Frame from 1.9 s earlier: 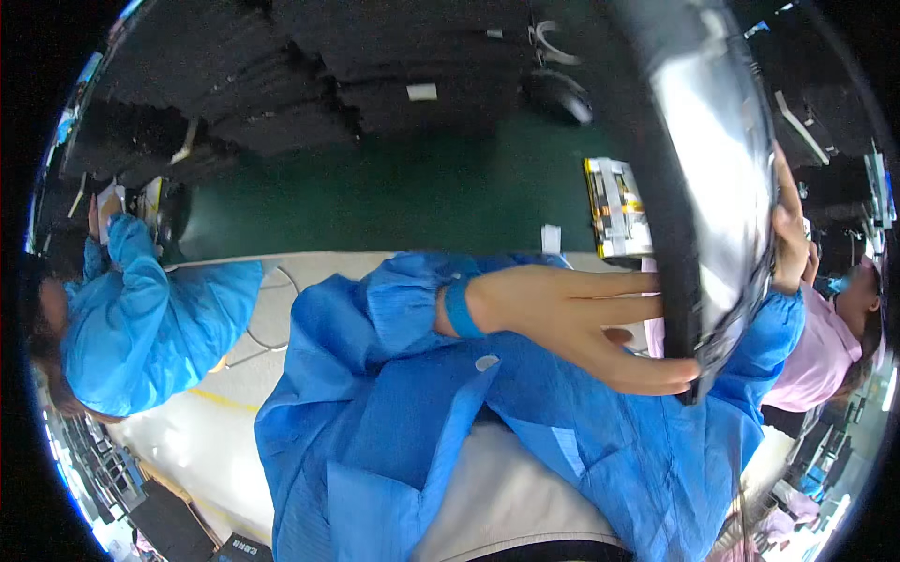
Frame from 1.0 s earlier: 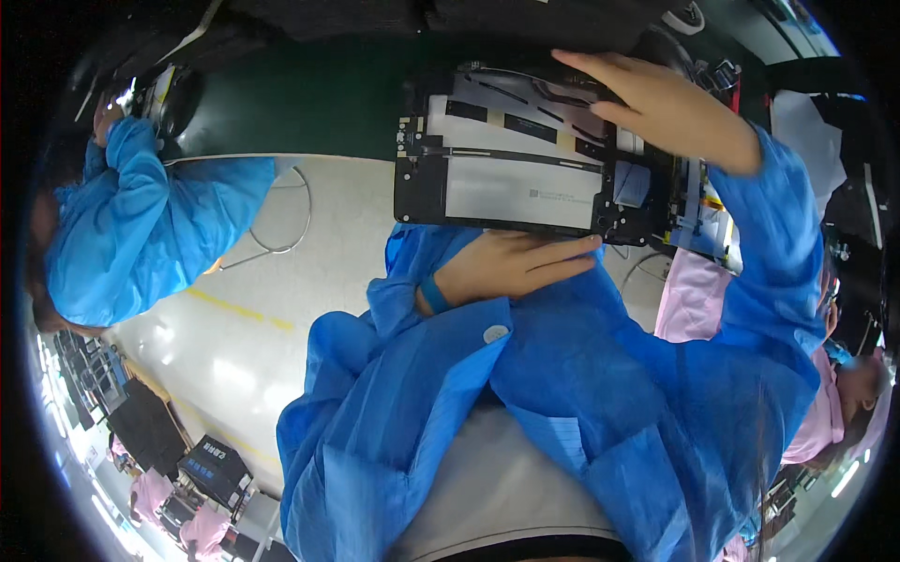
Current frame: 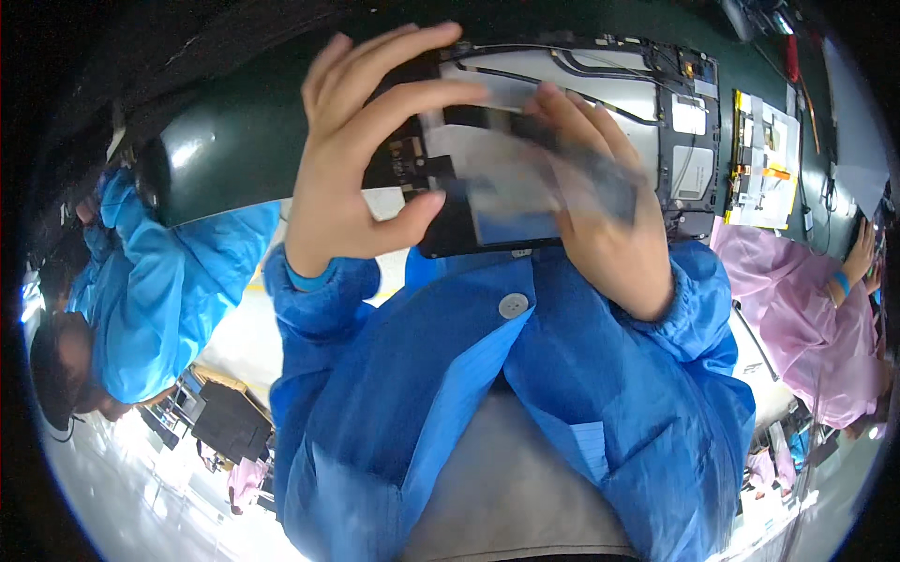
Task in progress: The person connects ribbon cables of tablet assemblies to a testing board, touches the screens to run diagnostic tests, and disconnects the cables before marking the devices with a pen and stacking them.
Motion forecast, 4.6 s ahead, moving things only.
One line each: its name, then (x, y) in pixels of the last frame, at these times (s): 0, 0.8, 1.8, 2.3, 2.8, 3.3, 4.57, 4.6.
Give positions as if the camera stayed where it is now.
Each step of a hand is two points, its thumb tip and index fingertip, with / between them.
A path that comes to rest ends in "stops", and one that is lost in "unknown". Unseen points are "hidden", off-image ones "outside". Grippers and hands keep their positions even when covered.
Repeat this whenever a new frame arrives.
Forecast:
tablet assembly with ribbon cables: (541, 140) (415, 215) (569, 121) (590, 145) stops
clear protective screen film: hidden hidden (564, 117) (670, 120) stops
left hand: (455, 183)/(474, 72) (319, 460)/(158, 298) (612, 217)/(677, 172) (719, 375)/(800, 204) (738, 464)/(866, 190) (718, 164)/(739, 72) (697, 142)/(708, 106) (697, 142)/(708, 107)
right hand: (552, 184)/(536, 115) (404, 333)/(342, 215) (695, 158)/(710, 108) (755, 194)/(782, 147) (765, 203)/(783, 177) (766, 211)/(800, 174) (736, 191)/(771, 148) (736, 191)/(771, 148)

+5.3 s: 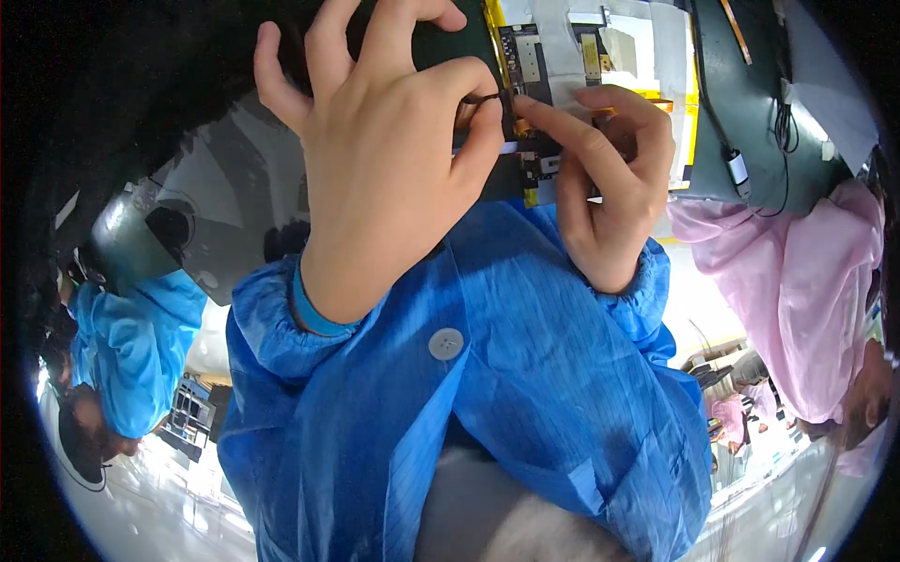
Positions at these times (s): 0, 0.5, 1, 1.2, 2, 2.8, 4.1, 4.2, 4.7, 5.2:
tablet assembly with ribbon cables: (260, 190) (260, 190) (260, 190) (260, 190) (260, 190) (260, 190) (276, 180) (275, 183) (258, 203) (255, 201)
left hand: (461, 97)/(453, 77) (505, 120)/(507, 85) (517, 166)/(528, 164) (536, 156)/(543, 150) (506, 120)/(500, 120) (509, 122)/(510, 118) (135, 243)/(143, 178) (139, 242)/(144, 180) (211, 239)/(165, 214) (187, 280)/(167, 245)
right hand: (554, 167)/(529, 111) (595, 194)/(587, 125) (586, 196)/(592, 166) (569, 158)/(578, 130) (565, 156)/(569, 126) (578, 170)/(560, 132) (703, 88)/(648, 24) (706, 89)/(650, 23) (726, 83)/(691, 9) (477, 158)/(429, 127)

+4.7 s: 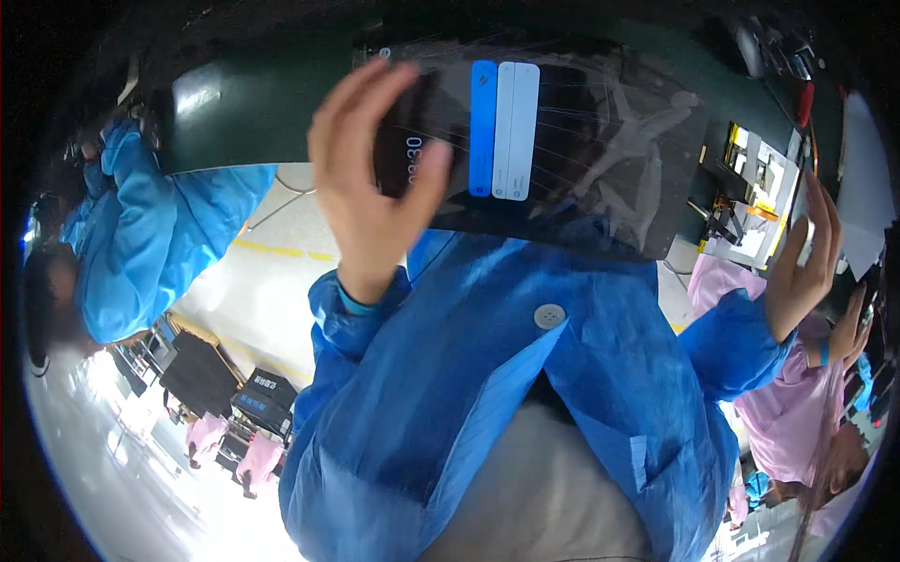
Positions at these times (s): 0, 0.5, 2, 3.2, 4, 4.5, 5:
tablet assembly with ribbon cables: (541, 143) (524, 140) (522, 130) (521, 126) (393, 57) stops
clear protective screen film: (548, 143) (524, 140) (573, 239) (488, 279) hidden hidden hidden
left hand: (431, 143)/(407, 79) (352, 170)/(357, 116) (293, 85)/(319, 48) (352, 87)/(338, 19) outside/(286, 559) (240, 349)/(165, 226) (350, 39)/outside
right hand: (810, 217)/(810, 177) (724, 212)/(715, 183) (625, 261)/(642, 255) (543, 343)/(530, 331) (633, 241)/(631, 250) (652, 254)/(643, 255) (650, 246)/(639, 244)

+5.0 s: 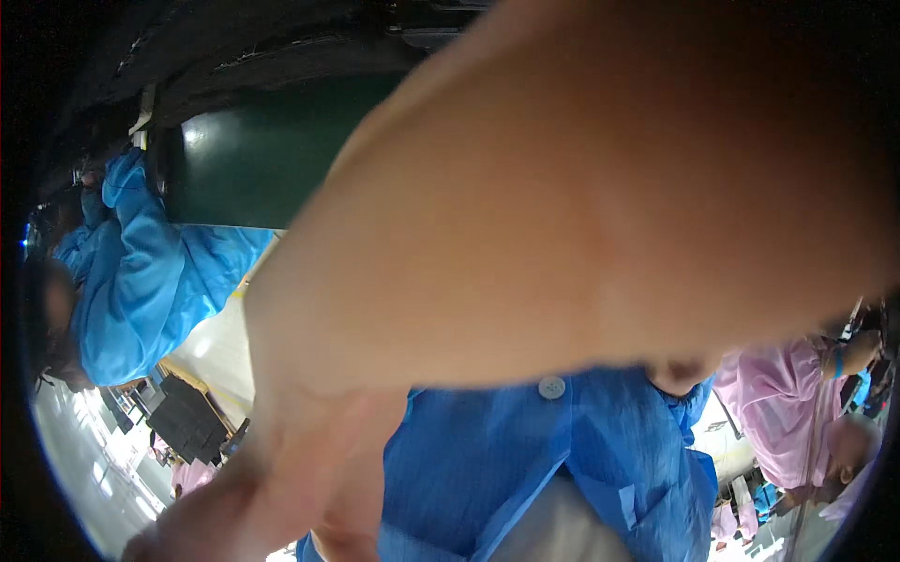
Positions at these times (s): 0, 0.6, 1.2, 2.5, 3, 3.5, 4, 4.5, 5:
tablet assembly with ribbon cables: (607, 234) (607, 234) (554, 210) (561, 213) stops
clear protective screen film: hidden (594, 305) (639, 310) (665, 246) (398, 221) (401, 210) hidden hidden hidden
light grey USB cable: hidden hidden hidden hidden hidden (672, 325) (746, 356) (702, 292) (697, 316)
left hand: (410, 116)/(362, 58) (360, 183)/(370, 127) (420, 109)/(414, 80) (484, 235)/(516, 192) (382, 230)/(368, 180) (325, 227)/(334, 198) (581, 256)/(594, 215) (657, 203)/(684, 137) (653, 296)/(713, 204)
right hand: (667, 311)/(662, 313) (691, 298)/(692, 296) (728, 301)/(729, 296) (708, 236)/(718, 215) (727, 355)/(725, 321) (720, 356)/(690, 371) (787, 350)/(768, 315) (704, 296)/(687, 282) (707, 291)/(719, 277)

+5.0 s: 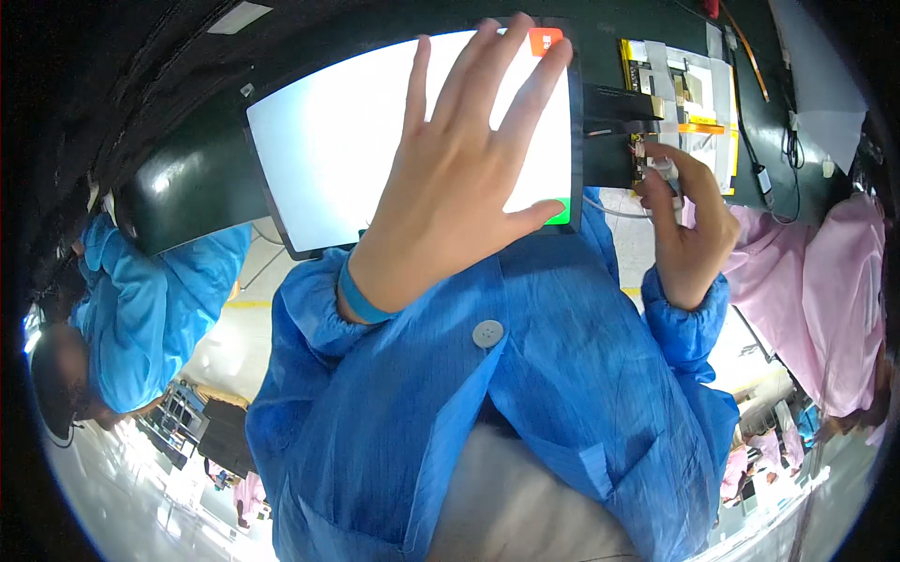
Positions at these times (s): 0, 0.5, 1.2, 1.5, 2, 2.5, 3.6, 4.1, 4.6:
tablet assembly with ribbon cables: (419, 140) (419, 140) (416, 141) (419, 140) (425, 146) (417, 145) (408, 155) (416, 155) (416, 155)
clear protective screen film: hidden (426, 133) (414, 141) (416, 140) (422, 147) (410, 148) (382, 157) (389, 151) (397, 152)
light grey USB cable: (633, 211) (602, 145) (605, 138) (609, 137) (604, 160) (602, 164) (590, 178) (573, 189) (577, 193)
left hand: (549, 194)/(557, 48) (244, 195)/(210, 164) (273, 188)/(242, 146) (274, 187)/(243, 143) (273, 180)/(243, 127) (304, 187)/(248, 125) (562, 169)/(560, 39) (544, 186)/(573, 55) unknown
right hand: (640, 176)/(650, 154) (608, 160)/(623, 146) (618, 156)/(625, 141) (617, 153)/(621, 136) (616, 171)/(620, 154) (610, 172)/(613, 156) (589, 192)/(604, 172) (599, 207)/(601, 187) (603, 207)/(607, 189)

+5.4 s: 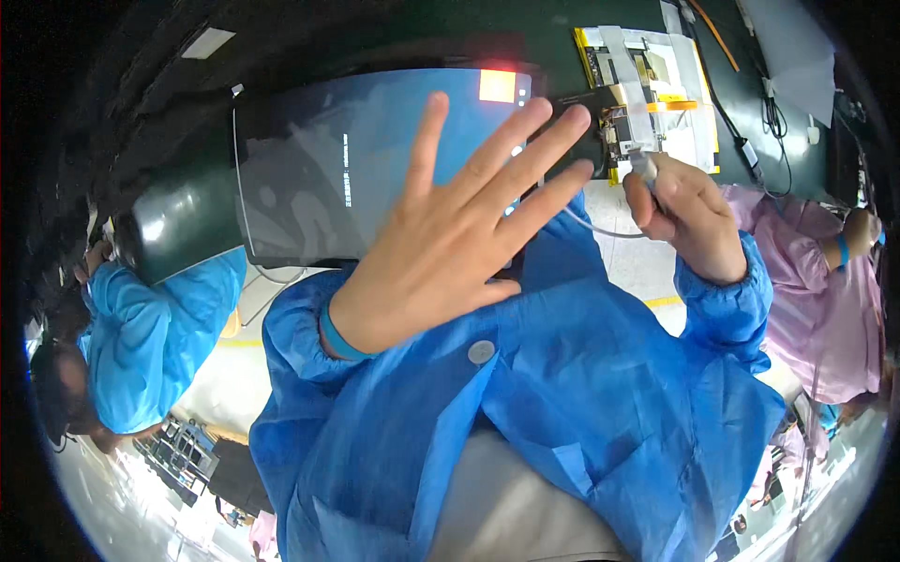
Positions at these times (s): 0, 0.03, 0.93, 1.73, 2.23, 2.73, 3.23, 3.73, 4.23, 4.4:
clear protective screen film: (380, 166) (380, 166) (391, 168) (373, 169) (371, 173) (367, 176) (398, 157) stops
light grey USB cable: (641, 176) (639, 180) (555, 176) (570, 159) (564, 178) (572, 163) (636, 255) hidden hidden hidden
black cable with silver USB plug: (748, 152) (748, 152) (748, 152) (748, 152) (748, 152) (748, 152) (748, 152) (701, 9) (753, 135) (689, 144)
left hand: (509, 291)/(591, 166) (505, 288)/(586, 167) (240, 230)/(225, 156) (547, 181)/(477, 33) (526, 189)/(485, 50) (518, 185)/(487, 48) (466, 185)/(371, 49) (455, 257)/(490, 240) (337, 303)/(340, 277) (364, 287)/(371, 260)
right hand: (648, 175)/(631, 219) (645, 178)/(627, 222) (568, 193)/(573, 175) (582, 177)/(586, 157) (593, 191)/(589, 174) (592, 189)/(593, 172) (691, 219)/(699, 238) (697, 19)/(716, 26) (757, 149)/(757, 126) (696, 162)/(696, 141)

